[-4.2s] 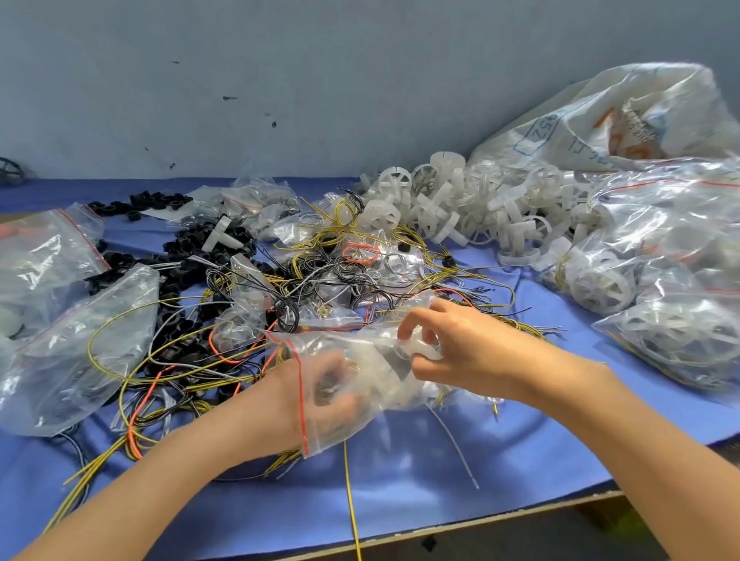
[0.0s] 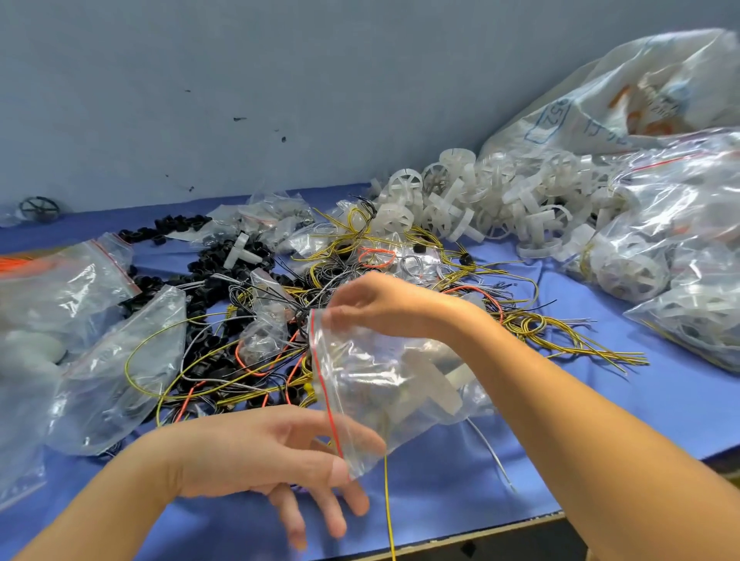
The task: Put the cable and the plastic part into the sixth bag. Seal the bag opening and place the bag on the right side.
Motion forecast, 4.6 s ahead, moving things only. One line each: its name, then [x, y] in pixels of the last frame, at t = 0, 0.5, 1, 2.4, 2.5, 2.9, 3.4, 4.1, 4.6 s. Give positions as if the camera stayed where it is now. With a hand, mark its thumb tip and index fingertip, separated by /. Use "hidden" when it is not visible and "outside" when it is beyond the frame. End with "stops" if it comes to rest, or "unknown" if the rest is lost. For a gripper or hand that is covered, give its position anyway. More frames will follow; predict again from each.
clear zip bag with red seal: [393, 382] [352, 230] [341, 278] [336, 334] [337, 336] [331, 341] [333, 339] stops
white plastic wheel part: [425, 379] [343, 264] [332, 314] [320, 336] [322, 336] [313, 343] [316, 344] [321, 347] [321, 348]
right hand: [320, 315]/[332, 330] [418, 123]/[409, 135] [414, 163]/[406, 178] [354, 233]/[341, 227] [352, 235]/[340, 229] [344, 231]/[337, 229] [351, 225]/[346, 224] [360, 223]/[348, 233] [358, 231]/[351, 198]

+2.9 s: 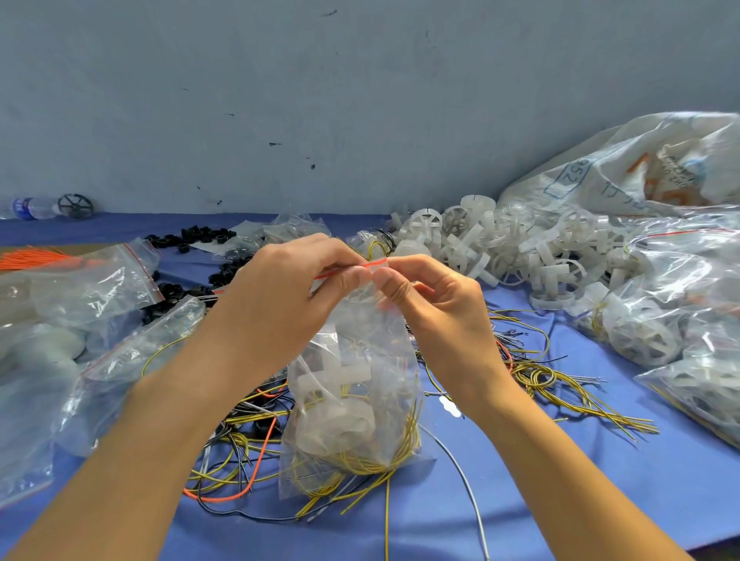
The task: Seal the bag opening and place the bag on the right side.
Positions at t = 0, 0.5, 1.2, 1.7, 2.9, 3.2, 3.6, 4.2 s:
white plastic wheel part: [335, 376] [337, 377] [342, 380] [341, 381] [339, 386] [341, 381] [343, 386] [346, 388]
left hand: [373, 267]/[364, 264] [371, 269]/[367, 264] [366, 270]/[361, 271] [353, 271]/[357, 269] [373, 272]/[365, 272] [360, 267]/[360, 272] [363, 270]/[367, 268] [367, 273]/[366, 274]
right hand: [377, 273]/[369, 269] [383, 267]/[378, 265] [392, 266]/[378, 274] [389, 274]/[386, 242] [372, 269]/[368, 267] [373, 279]/[361, 269] [373, 278]/[363, 271] [372, 279]/[368, 273]

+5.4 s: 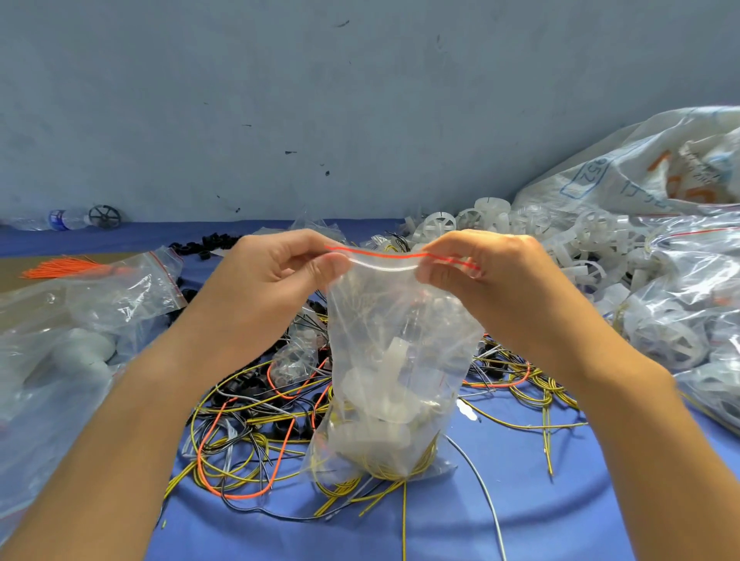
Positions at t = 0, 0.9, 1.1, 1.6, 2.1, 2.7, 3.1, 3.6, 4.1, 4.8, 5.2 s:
clear zip bag with red seal: [391, 364] [400, 365] [398, 367] [390, 358] [373, 346] [394, 314] [606, 259] outside outside hidden hidden
white plastic wheel part: [383, 391] [405, 396] [403, 396] [392, 390] [374, 379] [388, 351] [600, 311] outside hidden hidden hidden
left hand: [348, 258]/[363, 260] [373, 250]/[387, 249] [373, 244]/[386, 249] [330, 238]/[346, 242] [298, 233]/[316, 233] [294, 197]/[315, 198] [465, 63]/[499, 59] outside outside [509, 233]/[502, 245] [193, 286]/[189, 299]
right hand: [419, 267]/[415, 263] [382, 251]/[386, 263] [381, 251]/[385, 261] [391, 256]/[390, 263] [423, 265]/[415, 269] [494, 246]/[485, 249] outside outside outside [534, 217]/[519, 216] [282, 285]/[271, 275]

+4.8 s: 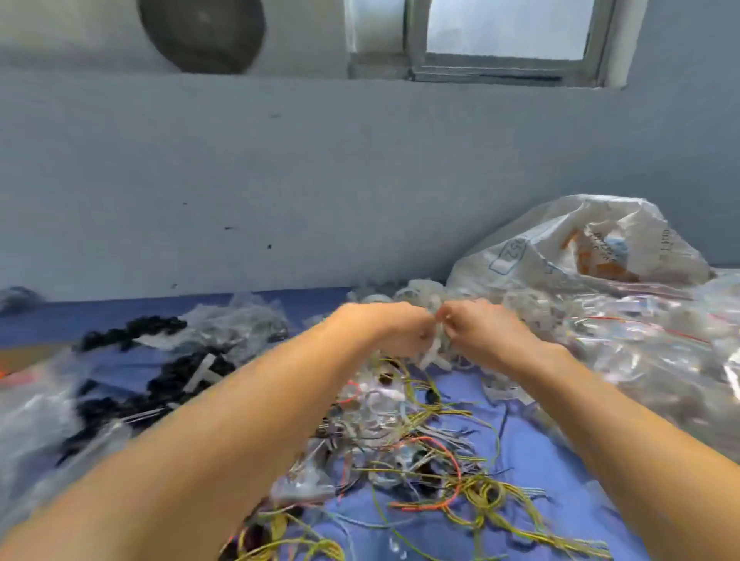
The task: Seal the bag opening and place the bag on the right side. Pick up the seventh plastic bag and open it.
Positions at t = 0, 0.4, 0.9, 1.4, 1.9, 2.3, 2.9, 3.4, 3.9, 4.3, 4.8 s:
clear zip bag with red seal: [98, 457] [98, 457] [48, 544] [162, 259] [235, 406] [301, 479] [358, 457] [369, 502] [420, 526] [393, 520] [401, 524]
left hand: [423, 338]/[418, 349] [66, 429]/[60, 445] outside [38, 331]/[48, 325] [108, 499]/[114, 497] [185, 544]/[188, 545] [261, 494]/[270, 510] [273, 552]/outside outside outside [319, 557]/outside
right hand: [444, 324]/[432, 319] [179, 416]/[170, 399] [61, 524]/[61, 492] [102, 379]/[74, 390] [355, 396]/[292, 395] [356, 442]/[351, 446] [424, 424]/[422, 444] [446, 460]/[451, 436] [306, 559]/[323, 535] outside outside

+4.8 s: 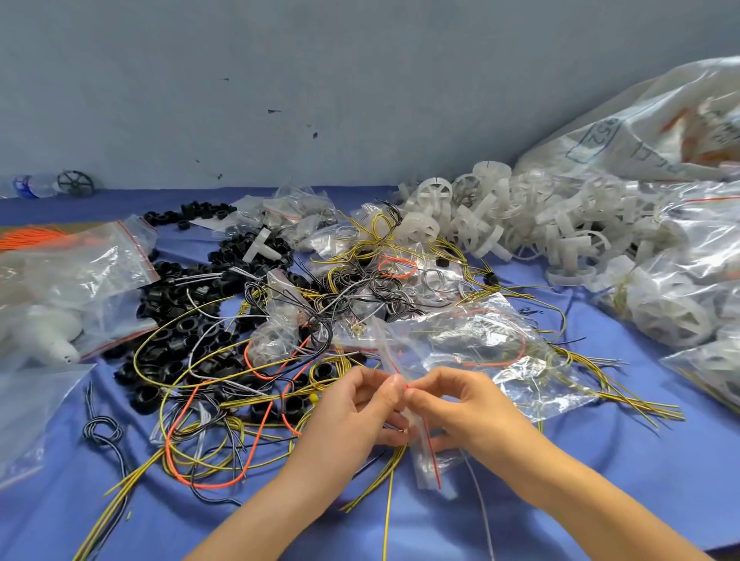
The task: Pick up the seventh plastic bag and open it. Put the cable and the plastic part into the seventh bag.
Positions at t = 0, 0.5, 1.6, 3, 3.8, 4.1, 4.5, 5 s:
clear zip bag with red seal: [480, 364] [477, 365] [590, 413] [531, 428] stops
coiled black cable: hidden [350, 295] [393, 298] [362, 317] [370, 319] [366, 319] [352, 322] [351, 307]
left hand: [400, 381]/[401, 389] [379, 375]/[385, 391] [396, 281]/[393, 274] [334, 297]/[355, 296] [335, 317]/[357, 310] [324, 342]/[351, 320] [297, 314]/[316, 314] [313, 312]/[334, 317]
right hand: [399, 390]/[404, 400] [403, 381]/[421, 392] [448, 375]/[438, 381] [452, 329]/[435, 347] [387, 337]/[373, 359] [395, 334]/[378, 330] [400, 333]/[380, 316] [371, 349]/[346, 344]

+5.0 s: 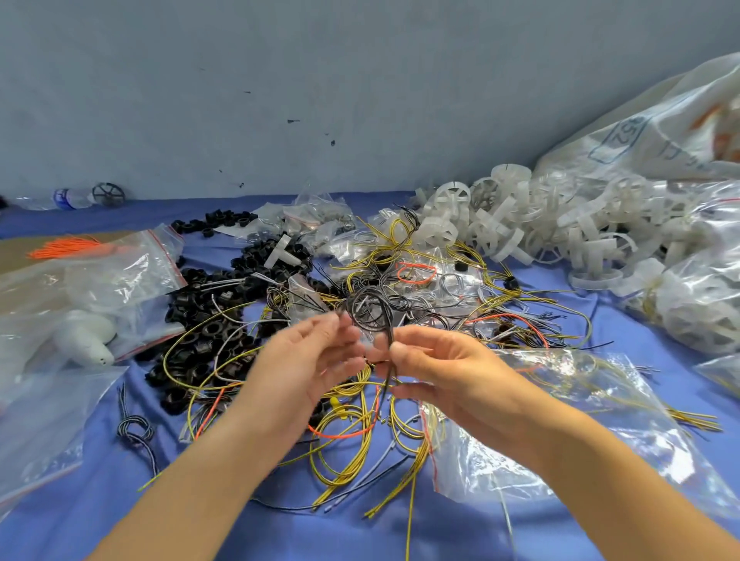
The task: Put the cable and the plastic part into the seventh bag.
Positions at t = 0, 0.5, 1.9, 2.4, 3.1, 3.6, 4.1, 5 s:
clear zip bag with red seal: [561, 428] [561, 428] [621, 419] [634, 410] [516, 434] [488, 435] [474, 449] [474, 449]
coiled black cable: [372, 312] [406, 303] hidden hidden [619, 445] [590, 441] [596, 431] [596, 431]
coiled yellow cable: [347, 382] [347, 382] [347, 382] [347, 382] [348, 379] [344, 372] [332, 328] [335, 291]
left hand: [335, 317]/[355, 321] [384, 330]/[399, 348] unknown
right hand: [392, 353]/[368, 348] [391, 337]/[383, 337] [426, 346]/[409, 334] [419, 349]/[403, 341] [419, 345]/[417, 361] [412, 340]/[403, 356] [357, 318]/[343, 291] [362, 303]/[337, 304]

